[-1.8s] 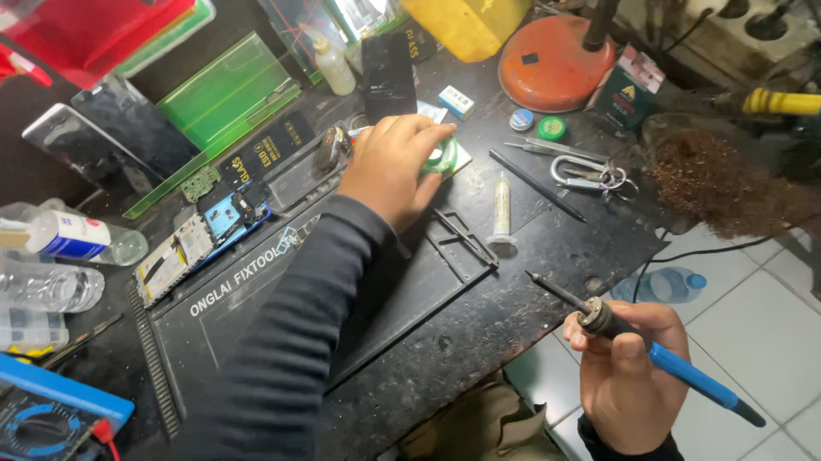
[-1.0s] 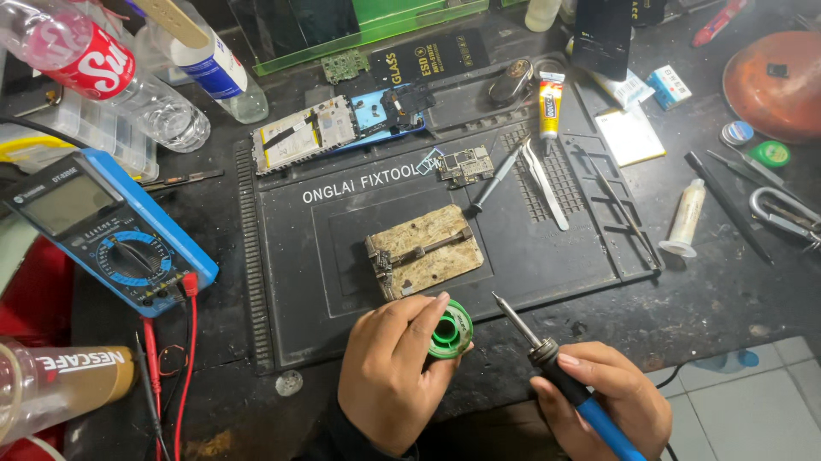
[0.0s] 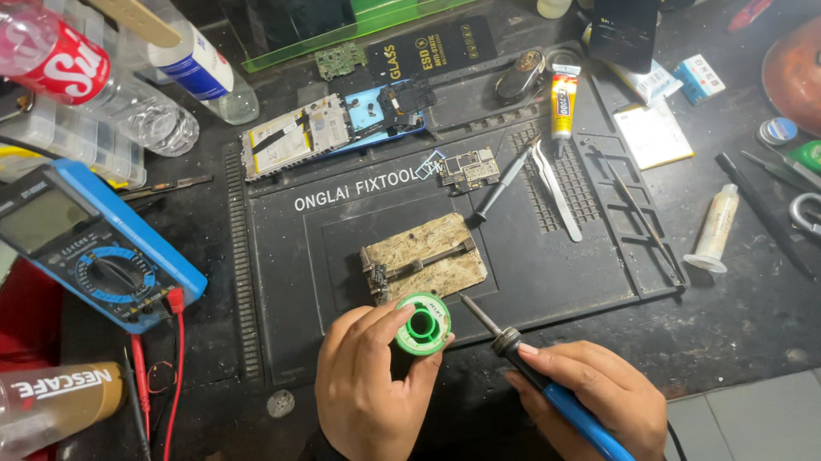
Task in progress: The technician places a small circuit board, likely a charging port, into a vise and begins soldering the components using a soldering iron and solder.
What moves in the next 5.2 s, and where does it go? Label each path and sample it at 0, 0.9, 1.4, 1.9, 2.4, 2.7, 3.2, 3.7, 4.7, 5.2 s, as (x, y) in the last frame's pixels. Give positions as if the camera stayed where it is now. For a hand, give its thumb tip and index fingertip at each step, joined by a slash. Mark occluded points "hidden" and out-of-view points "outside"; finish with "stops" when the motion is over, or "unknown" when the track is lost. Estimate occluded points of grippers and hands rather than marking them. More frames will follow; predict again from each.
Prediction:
green solder wire spool: (421, 324) (420, 321) (420, 322) (419, 323) (408, 333) (378, 354) (367, 355) stops
blue-handled soldering iron: (555, 392) (533, 385) (533, 384) (530, 386) (533, 385) (563, 374) (600, 350) (599, 353) stops
left hand: (447, 334)/(405, 308) (448, 331)/(405, 336) (449, 330)/(407, 341) (445, 332)/(402, 344) (439, 341)/(387, 358) (413, 365)/(355, 378) (397, 366)/(341, 378) stops
right hand: (505, 378)/(521, 350) (500, 375)/(508, 357) (500, 374)/(508, 357) (499, 375)/(509, 355) (506, 371)/(513, 353) (532, 368)/(538, 344) (561, 320)/(564, 316) (558, 323)/(563, 316) stops

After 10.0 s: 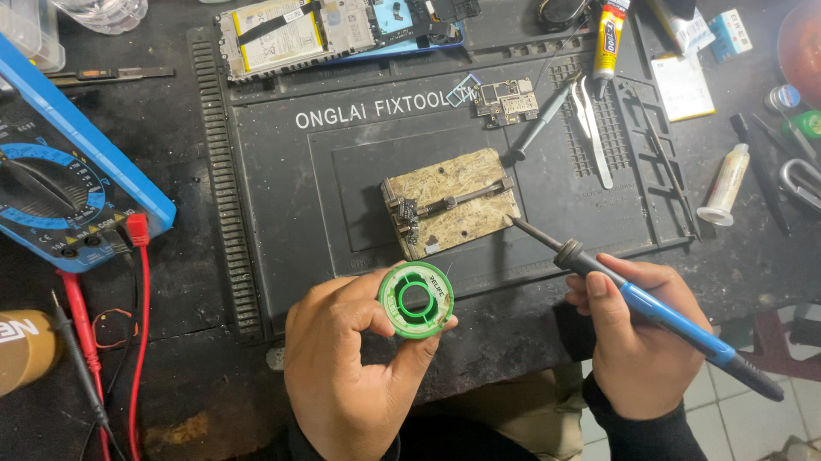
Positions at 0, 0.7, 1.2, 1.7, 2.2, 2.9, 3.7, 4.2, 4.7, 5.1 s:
green solder wire spool: (416, 300) (417, 301) (416, 300) (417, 301) (416, 300) (417, 299) (427, 307) (469, 268) (482, 238) (497, 230)
blue-handled soldering iron: (639, 298) (640, 299) (638, 300) (638, 301) (638, 300) (638, 299) (774, 311) (724, 331) (654, 318) (642, 316)
left hand: (448, 313)/(384, 332) (448, 314)/(386, 332) (448, 312)/(385, 334) (449, 311)/(386, 334) (448, 312)/(385, 334) (448, 313)/(385, 333) (451, 327)/(403, 331) (482, 295)/(443, 291) (500, 267)/(479, 224) (506, 247)/(493, 211)
right hand: (599, 269)/(604, 263) (600, 271)/(603, 265) (596, 271)/(601, 267) (597, 270)/(604, 266) (598, 270)/(603, 267) (598, 270)/(603, 264) outside/(740, 295) (703, 317)/(689, 298) (614, 295)/(620, 278) (596, 299)/(612, 281)

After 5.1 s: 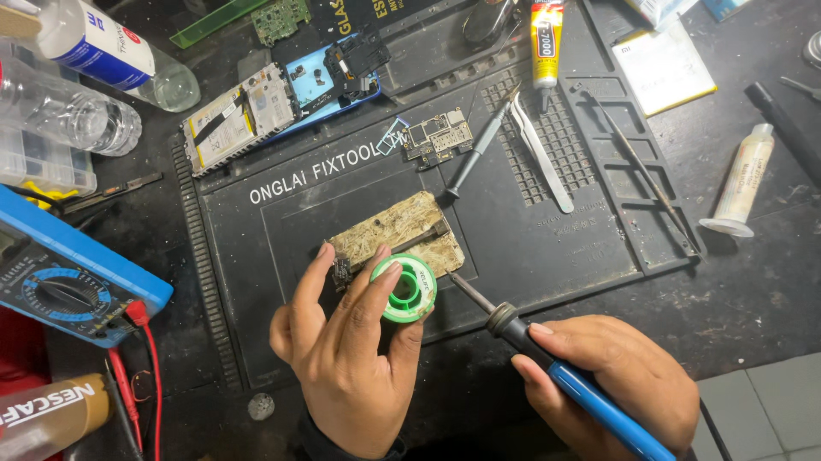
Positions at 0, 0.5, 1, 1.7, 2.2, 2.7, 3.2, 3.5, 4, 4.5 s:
green solder wire spool: (404, 288) (407, 287) (406, 288) (398, 297) (273, 321) (252, 318) (254, 316) (257, 318) (404, 288) (675, 94)
blue-handled soldering iron: (568, 378) (562, 377) (558, 376) (558, 378) (555, 381) (553, 374) (563, 370) (645, 351) outside outside
left hand: (418, 304)/(397, 269) (421, 306)/(401, 268) (422, 307)/(401, 271) (409, 326)/(388, 283) (295, 334)/(250, 308) (266, 326)/(227, 307) (266, 325)/(226, 308) (281, 328)/(229, 312) (419, 340)/(401, 279) (700, 147)/(712, 60)
right hand: (518, 357)/(534, 335) (513, 359)/(527, 340) (510, 358)/(524, 340) (507, 357)/(523, 340) (499, 354)/(519, 338) (504, 347)/(518, 330) (517, 343)/(535, 324) (608, 329)/(614, 313) outside outside

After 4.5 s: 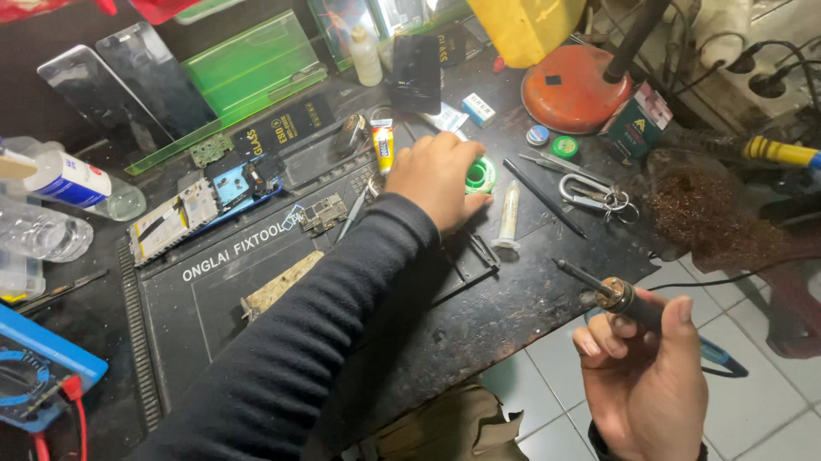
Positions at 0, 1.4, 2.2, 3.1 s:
green solder wire spool: (477, 175) (368, 203) hidden hidden
blue-handled soldering iron: (652, 315) (368, 310) (353, 314) (349, 316)
left hand: (488, 204)/(478, 155) (263, 367)/(197, 299) (263, 361)/(198, 301) (269, 361)/(199, 301)
right hand: (684, 302)/(645, 299) (348, 320)/(357, 306) (336, 325)/(345, 309) (333, 325)/(339, 308)

